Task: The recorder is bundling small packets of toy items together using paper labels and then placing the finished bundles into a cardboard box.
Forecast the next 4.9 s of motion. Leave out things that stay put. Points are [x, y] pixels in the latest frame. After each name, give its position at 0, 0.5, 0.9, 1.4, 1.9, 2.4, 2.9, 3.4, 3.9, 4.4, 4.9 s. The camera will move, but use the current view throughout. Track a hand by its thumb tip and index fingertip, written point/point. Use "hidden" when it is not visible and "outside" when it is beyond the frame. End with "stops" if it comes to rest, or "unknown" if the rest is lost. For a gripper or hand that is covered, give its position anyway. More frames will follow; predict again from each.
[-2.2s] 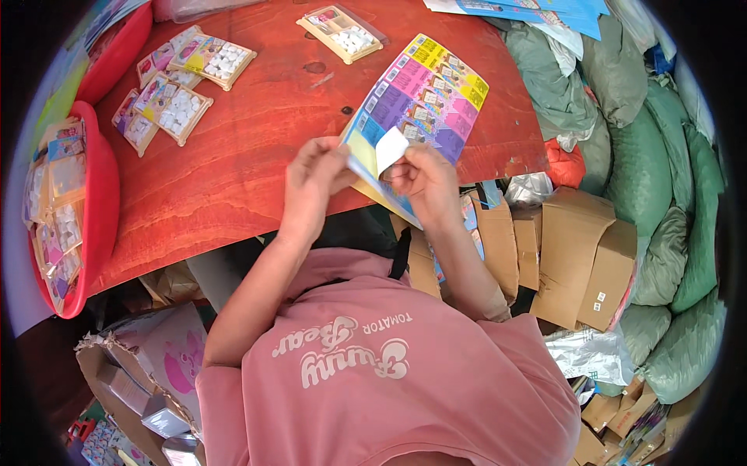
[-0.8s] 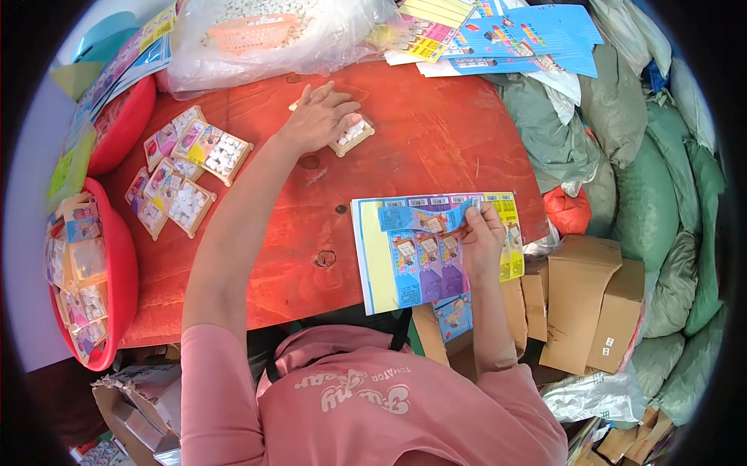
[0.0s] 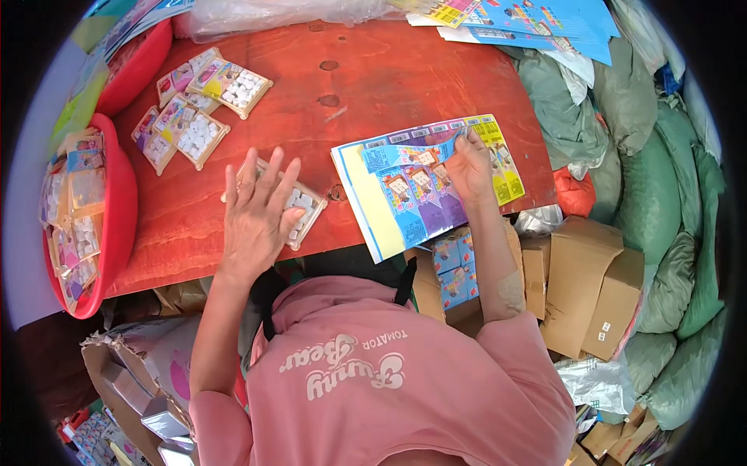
blue paper label: [411, 155] [417, 106] [397, 167] [290, 172] [283, 175] [236, 257] [236, 253] [220, 258] [199, 292] [194, 292] [196, 314]
toy packet getting a blue label: [278, 203] [272, 203] [272, 203] [272, 203] [272, 203] [233, 273] [230, 277] [216, 282] [206, 305] [203, 307] [204, 324]
left hand: [302, 208]/[299, 166] [412, 236]/[413, 192] [347, 253]/[353, 233] [230, 236]/[239, 217] [244, 219]/[231, 211] [222, 294]/[217, 295] [220, 287]/[224, 283] [202, 300]/[205, 285] [204, 303]/[212, 283] [198, 289]/[211, 276] [192, 305]/[202, 284]
right hand: [459, 137]/[454, 125] [452, 91]/[452, 80] [450, 91]/[433, 64] [318, 129]/[321, 117] [296, 155]/[306, 135] [245, 234]/[246, 211] [237, 236]/[242, 215] [218, 232]/[222, 237] [194, 292]/[208, 295] [192, 297]/[207, 293] [199, 307]/[213, 291]

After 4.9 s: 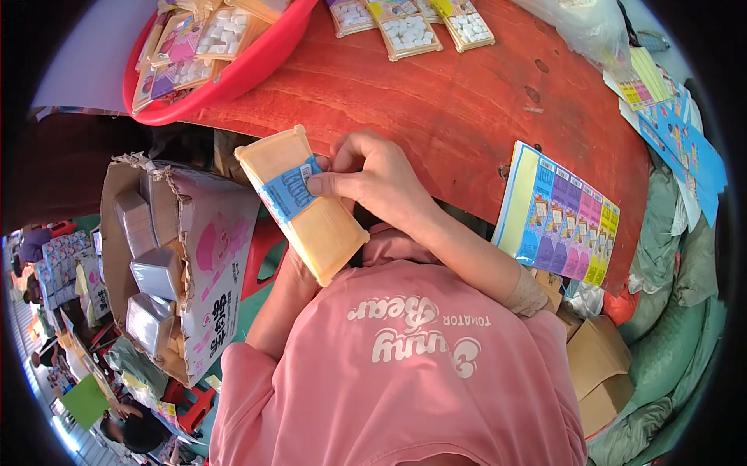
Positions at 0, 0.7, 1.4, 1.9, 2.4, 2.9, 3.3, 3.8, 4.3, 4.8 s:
multicolored label sheets: [559, 218] [559, 218] [559, 218] [565, 221] [602, 189] [598, 198] [582, 206] [576, 138] outside outside
blue paper label: [292, 190] [345, 148] [411, 83] outside stops
toy packet getting a blue label: [302, 205] [347, 165] [416, 95] outside stops
left hand: [297, 177]/[322, 164] [338, 159]/[361, 153] [403, 90]/[405, 82] [439, 61]/[419, 21] [462, 142]/[466, 113] [429, 147]/[432, 119] [430, 146]/[430, 118] [437, 153]/[441, 124] [443, 161]/[453, 132] [430, 146]/[438, 114]
right hand: [315, 184]/[340, 178] [365, 133]/[371, 140] [446, 111]/[441, 99] [509, 277]/[528, 221] [571, 180]/[580, 154] [578, 176]/[600, 144] [580, 170]/[585, 156] [615, 113]/[609, 96] unknown

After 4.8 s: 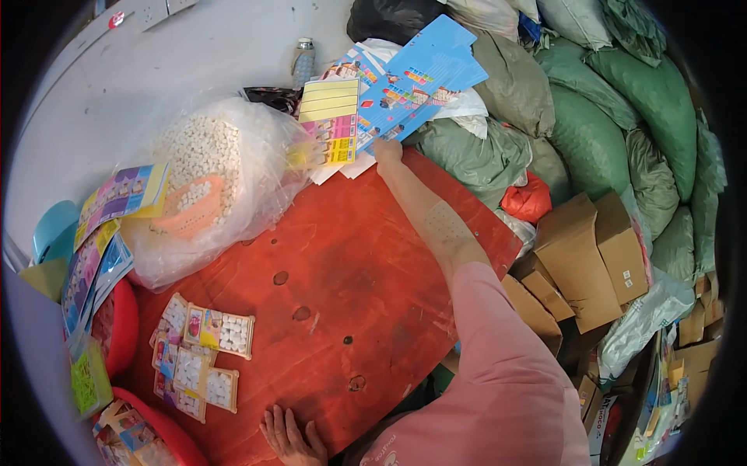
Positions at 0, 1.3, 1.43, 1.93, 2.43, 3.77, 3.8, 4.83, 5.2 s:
blue printed display box: [418, 84] [420, 151] [349, 272] outside [411, 451] [414, 324] [414, 322] [447, 335] [452, 318]
left hand: [309, 422]/[287, 410] [198, 425]/[188, 386] [251, 449]/[273, 395] [320, 431]/[300, 353] [404, 387]/[334, 319] [326, 364]/[315, 353] [337, 369]/[321, 356] [538, 147]/[469, 107] [189, 120]/[238, 117]
right hand: [370, 137]/[376, 139] [531, 76]/[520, 72] [464, 132]/[452, 134] [302, 274]/[288, 245] [372, 353]/[337, 301] [432, 189]/[433, 173] [432, 186]/[433, 171] [496, 321]/[457, 255] [506, 212]/[479, 204]

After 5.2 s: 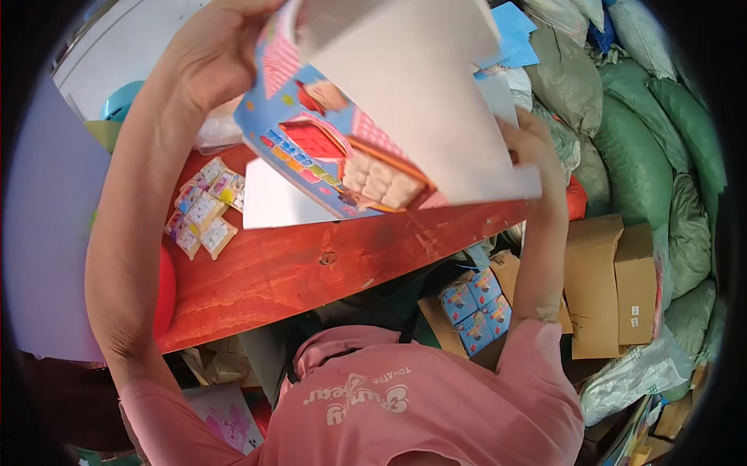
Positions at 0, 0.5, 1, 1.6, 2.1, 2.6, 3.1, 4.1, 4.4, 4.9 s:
blue printed display box: [385, 128] [360, 179] [350, 174] [350, 174] [361, 183] [360, 184] [353, 190] [364, 203] [354, 214] [368, 202]
left hand: outside/[296, 6] [288, 168]/[298, 163] [263, 178]/[277, 172] [368, 136]/[349, 87] [345, 174]/[313, 173] [352, 178]/[331, 162] [378, 251]/[364, 202] [392, 274]/[387, 245] [383, 272]/[384, 247] [353, 257]/[327, 213]
right hand: [484, 116]/[470, 115] [433, 120]/[430, 114] [407, 109]/[415, 97] [385, 119]/[386, 109] [429, 117]/[433, 107] [391, 216]/[382, 159] [408, 236]/[403, 195] [391, 169]/[412, 104] [327, 208]/[293, 201] [381, 202]/[362, 198]

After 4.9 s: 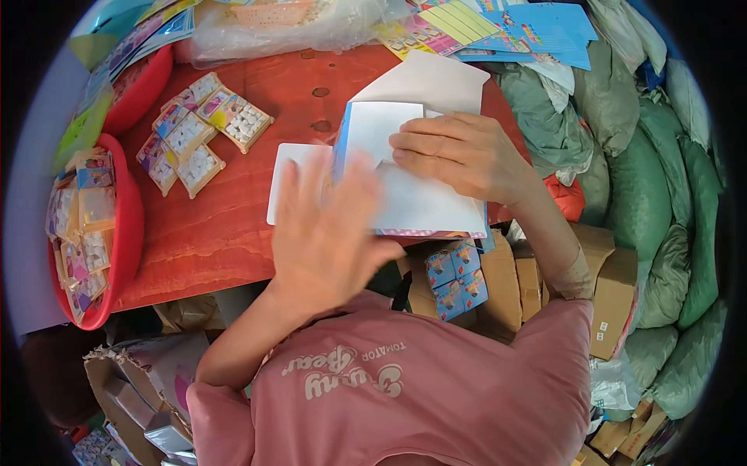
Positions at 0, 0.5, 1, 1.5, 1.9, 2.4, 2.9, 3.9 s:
blue printed display box: [409, 163] [411, 164] [414, 162] [405, 175] [409, 182] [403, 185] [402, 191] [403, 108]
left hand: [388, 231]/[371, 171] [367, 177]/[355, 149] [356, 175]/[348, 115] [346, 183]/[342, 120] [353, 194]/[352, 127] [343, 192]/[332, 130] [336, 186]/[317, 138] [399, 200]/[423, 179]
right hand: [423, 166]/[403, 157] [413, 166]/[397, 161] [446, 135]/[427, 128] [414, 113]/[394, 107] [393, 160]/[389, 114] [415, 161]/[402, 117] [433, 179]/[422, 130] [450, 150]/[466, 135]

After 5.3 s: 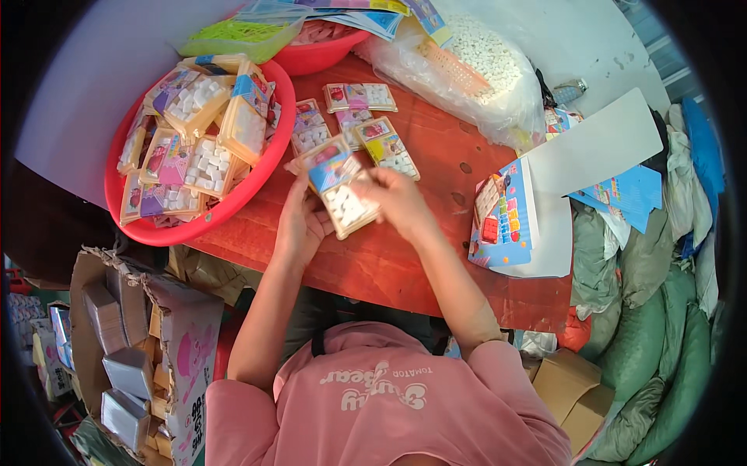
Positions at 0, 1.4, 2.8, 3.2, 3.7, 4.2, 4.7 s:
toy packet getting a blue label: [340, 186] hidden [405, 194] [395, 202] hidden hidden hidden
toy packet with yellow label: [388, 149] [312, 215] [378, 216] [372, 222] hidden hidden hidden
toy packet with yellow label: hidden [341, 202] [398, 205] [385, 212] hidden hidden hidden
toy packet with pink label: [360, 97] [354, 100] [397, 230] [379, 236] hidden hidden hidden
toy packet with pink label: [355, 123] [355, 123] [412, 249] [399, 252] [574, 218] [560, 217] [511, 223]
blue printed display box: [525, 210] [525, 210] [525, 210] [525, 210] [511, 222] [503, 229] [506, 233]
left hand: [316, 182]/[327, 175] [307, 204]/[307, 193] [395, 283]/[370, 182] [395, 267]/[392, 228] [534, 152]/[507, 118] [492, 170]/[485, 163] [479, 187]/[473, 172]
right hand: [355, 179]/[356, 180] [343, 117]/[377, 94] [389, 274]/[390, 216] [378, 267]/[383, 225] [566, 212]/[570, 202] [536, 216]/[539, 198] [503, 215]/[492, 205]

